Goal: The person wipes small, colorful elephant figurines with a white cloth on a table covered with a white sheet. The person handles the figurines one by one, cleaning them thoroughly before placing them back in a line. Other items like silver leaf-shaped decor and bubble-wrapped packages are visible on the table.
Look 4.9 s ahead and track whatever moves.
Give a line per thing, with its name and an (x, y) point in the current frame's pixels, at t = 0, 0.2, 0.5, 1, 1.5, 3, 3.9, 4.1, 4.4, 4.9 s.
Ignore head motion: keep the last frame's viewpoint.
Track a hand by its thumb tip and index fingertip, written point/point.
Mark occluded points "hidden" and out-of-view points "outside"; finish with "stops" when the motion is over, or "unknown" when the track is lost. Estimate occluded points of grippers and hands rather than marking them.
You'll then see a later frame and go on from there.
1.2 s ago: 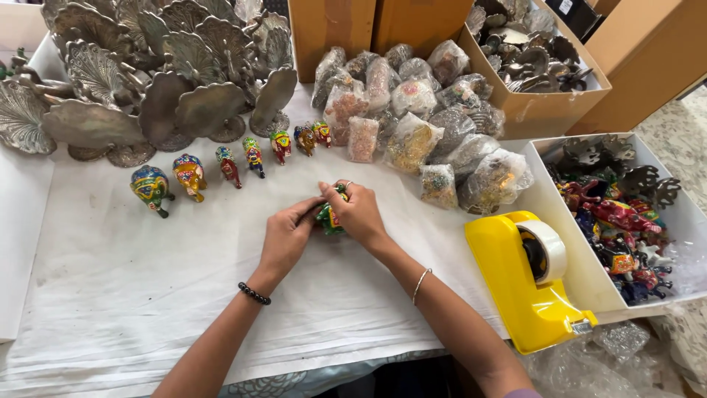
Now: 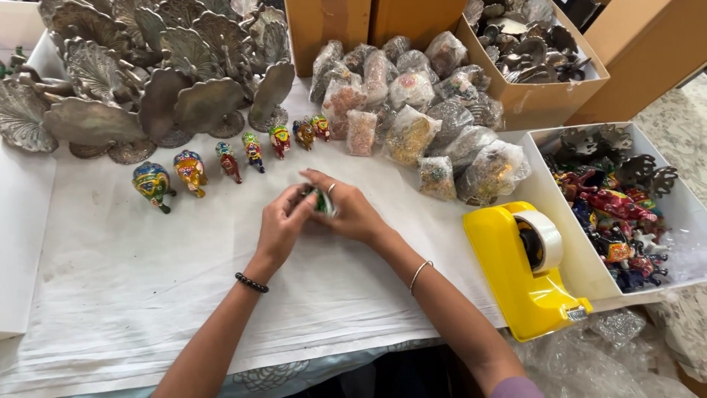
green painted elephant figurine: (319, 202) (314, 202) (312, 197) (319, 197) (335, 200) (326, 202) (311, 207) (317, 209) (318, 192) (308, 190)
small white wiping cloth: (329, 205) (339, 194) (341, 193) (328, 203) (343, 193) (357, 176) (338, 184) (334, 185) (328, 188) (358, 173)
left hand: (314, 202)/(314, 191) (325, 205)/(311, 176) (328, 209)/(311, 171) (285, 187)/(317, 182) (336, 214)/(328, 200) (330, 212)/(321, 188) (317, 208)/(312, 191) (306, 199)/(306, 192) (307, 189)/(306, 179) (313, 197)/(297, 185)
right hand: (310, 210)/(305, 170) (320, 188)/(313, 182) (318, 192)/(323, 177) (309, 202)/(312, 174) (348, 163)/(332, 188) (339, 165)/(332, 162) (297, 222)/(288, 175) (308, 230)/(290, 186) (317, 196)/(313, 180) (340, 174)/(342, 147)

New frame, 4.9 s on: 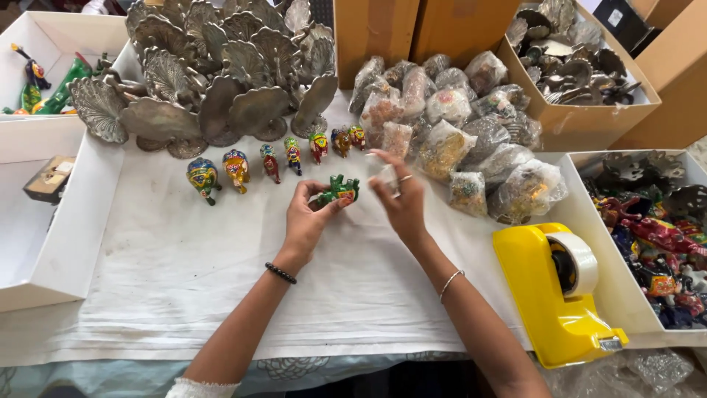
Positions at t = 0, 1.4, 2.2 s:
green painted elephant figurine: (338, 192) (333, 197) (323, 196)
small white wiping cloth: (387, 179) (352, 184) (346, 202)
right hand: (369, 179)/(373, 154) (353, 192)/(348, 174) (341, 212)/(338, 185)

